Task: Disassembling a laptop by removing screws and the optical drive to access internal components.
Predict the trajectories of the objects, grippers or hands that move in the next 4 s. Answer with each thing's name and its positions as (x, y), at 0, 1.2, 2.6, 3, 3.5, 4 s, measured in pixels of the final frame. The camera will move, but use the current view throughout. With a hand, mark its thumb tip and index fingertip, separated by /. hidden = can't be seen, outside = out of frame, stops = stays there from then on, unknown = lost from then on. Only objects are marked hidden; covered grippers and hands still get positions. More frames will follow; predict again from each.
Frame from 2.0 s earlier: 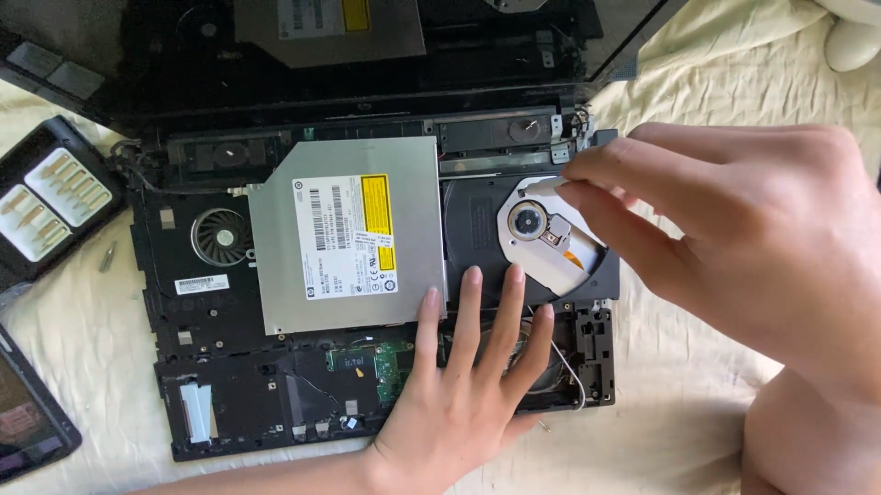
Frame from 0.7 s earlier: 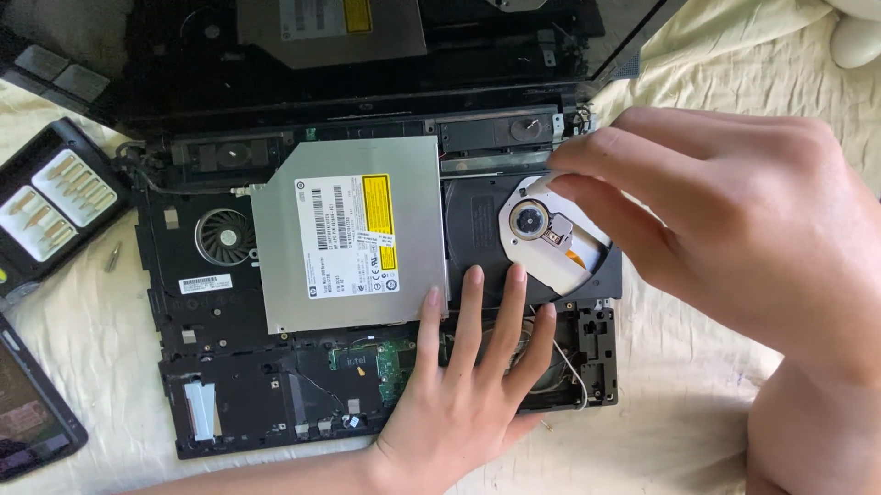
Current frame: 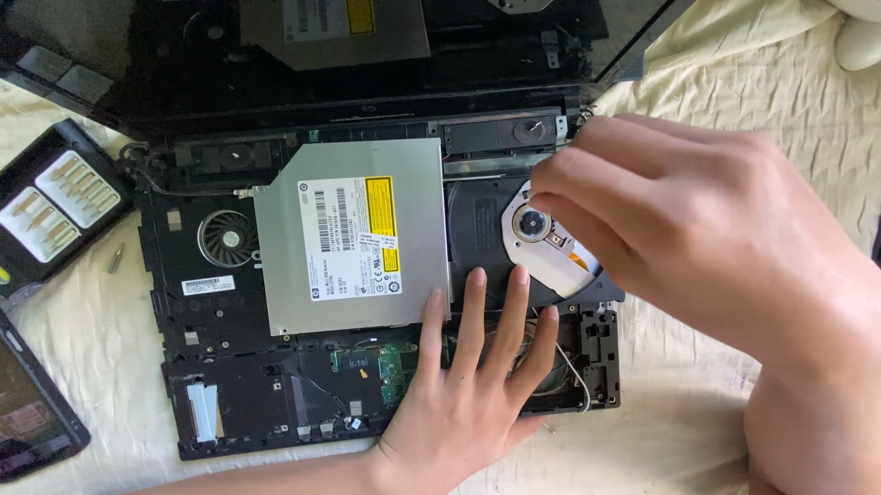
right hand: (562, 195)/(571, 191) (553, 169)/(550, 149) (575, 160)/(574, 162) (588, 171)/(587, 173) (582, 176)/(601, 172) (563, 180)/(584, 174)

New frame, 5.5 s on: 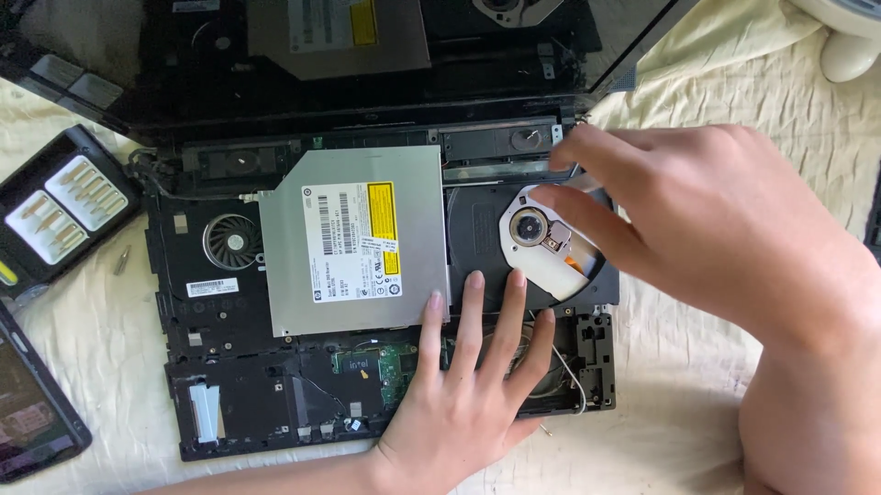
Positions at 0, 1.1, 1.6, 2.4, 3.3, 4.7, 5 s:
white precision screwdriver: (581, 183) (552, 229) hidden hidden hidden (513, 232) (619, 173)
right hand: (562, 181)/(581, 172) (530, 229)/(517, 166) (523, 236)/(511, 176) (526, 252)/(515, 210) (525, 242)/(551, 238) (532, 246)/(532, 225) (588, 161)/(574, 137)

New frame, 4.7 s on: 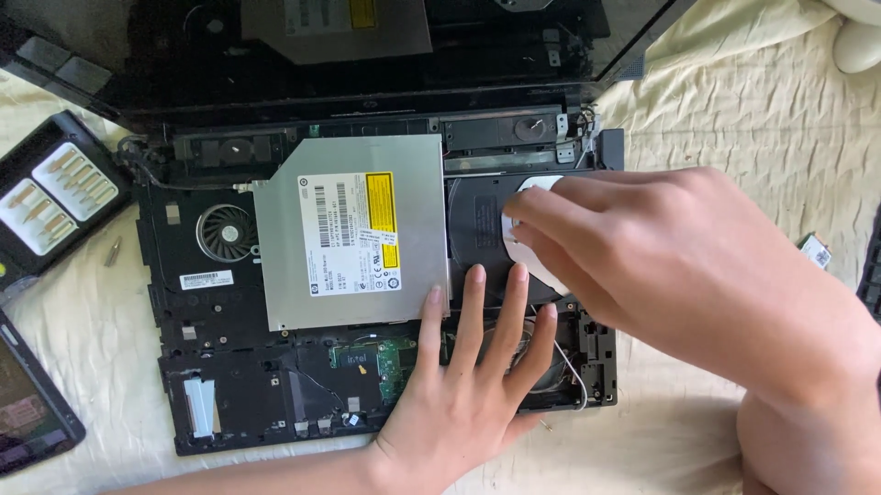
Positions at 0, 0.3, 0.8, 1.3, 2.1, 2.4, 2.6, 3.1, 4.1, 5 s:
white precision screwdriver: (515, 224) (626, 163) (627, 110) (617, 105) (564, 123) (556, 124) (558, 123) (573, 169) (520, 231) (554, 221)
right hand: (534, 239)/(535, 216) (595, 150)/(580, 125) (604, 117)/(604, 102) (596, 111)/(583, 114) (581, 128)/(568, 115) (581, 125)/(576, 116) (590, 129)/(576, 119) (580, 180)/(578, 174) (554, 241)/(551, 214) (548, 226)/(578, 219)

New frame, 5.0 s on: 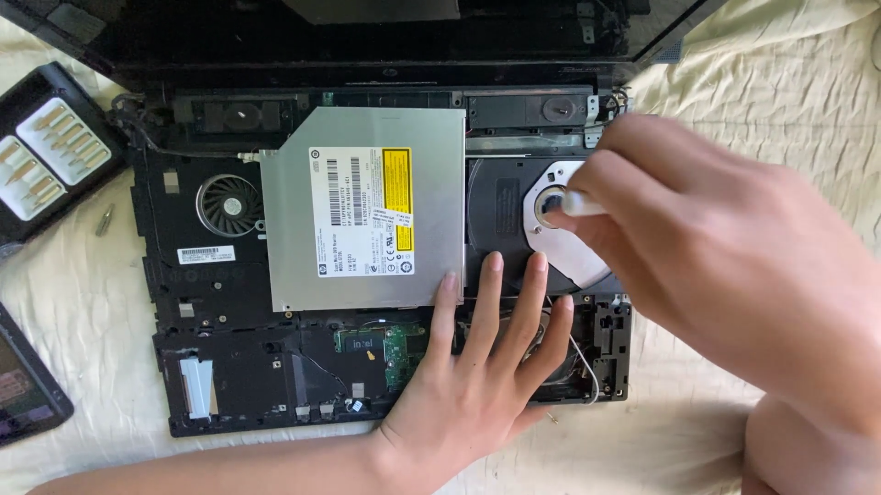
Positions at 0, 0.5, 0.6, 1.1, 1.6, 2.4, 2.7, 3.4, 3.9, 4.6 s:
white precision screwdriver: (581, 205) (630, 273) (615, 264) (587, 243) (607, 243) (700, 235) (710, 223) (685, 200) (720, 244) (704, 272)
tiny metal screw: hidden hidden hidden hidden hidden (532, 250) (535, 244) (520, 230) (525, 261) (523, 270)
left hand: (549, 401)/(563, 298) (549, 399)/(564, 297) (551, 397)/(564, 297) (551, 397)/(564, 296) (552, 397)/(565, 298) (543, 326)/(524, 292) (520, 281)/(525, 240) (501, 259)/(502, 262) (499, 258)/(510, 261) (500, 264)/(511, 274)
right hand: (574, 211)/(608, 204) (606, 270)/(622, 277) (606, 265)/(632, 279) (594, 250)/(623, 260) (595, 238)/(628, 256) (668, 273)/(687, 205) (697, 251)/(699, 195) (644, 226)/(661, 190) (625, 266)/(689, 227) (599, 286)/(671, 251)

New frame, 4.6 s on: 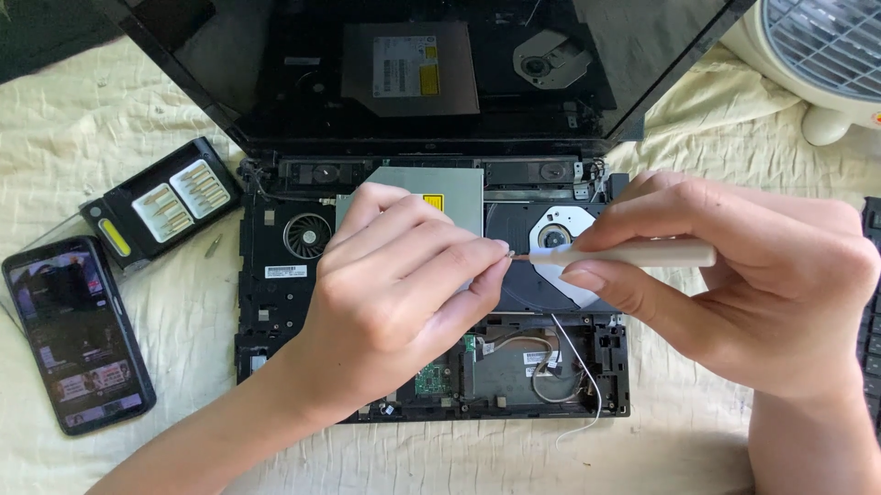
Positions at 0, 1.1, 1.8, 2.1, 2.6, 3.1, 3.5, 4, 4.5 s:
white precision screwdriver: (619, 254) (620, 234) (612, 247) (614, 223) (644, 242) (579, 251) (573, 249) stops
left hand: (498, 254)/(502, 253) (495, 246)/(497, 255) (492, 243)/(494, 248) (497, 246)/(499, 252) (511, 282)/(503, 230) (510, 313)/(518, 252) (509, 311)/(516, 257) stops
right hand: (561, 269)/(597, 241) (570, 236)/(601, 226) (554, 251)/(596, 233) (576, 226)/(589, 216) (582, 242)/(614, 242) (560, 253)/(601, 256) (556, 254)/(588, 253) (556, 251)/(590, 250) (550, 233)/(576, 213)

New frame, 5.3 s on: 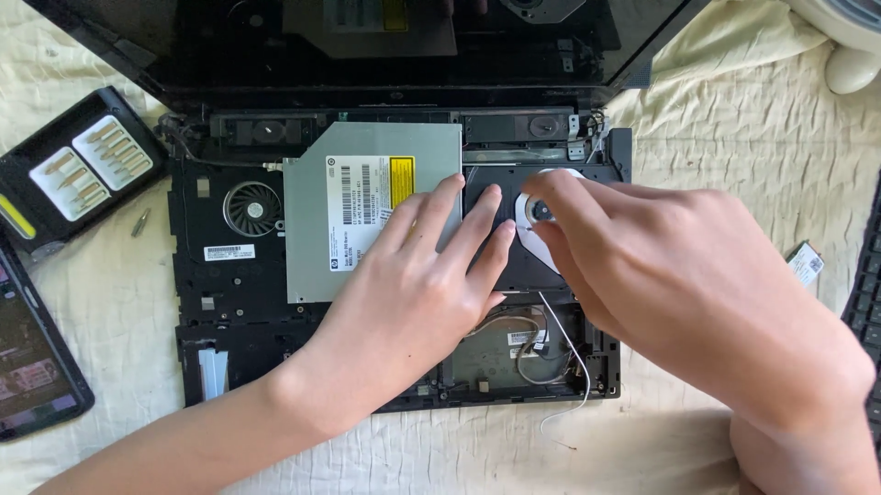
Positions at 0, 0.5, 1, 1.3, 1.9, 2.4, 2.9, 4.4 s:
right hand: (555, 223)/(562, 185) (549, 223)/(548, 188) (554, 224)/(551, 188) (548, 210)/(548, 175) (558, 237)/(550, 213) (561, 233)/(551, 207) (555, 241)/(551, 233) (545, 232)/(546, 228)

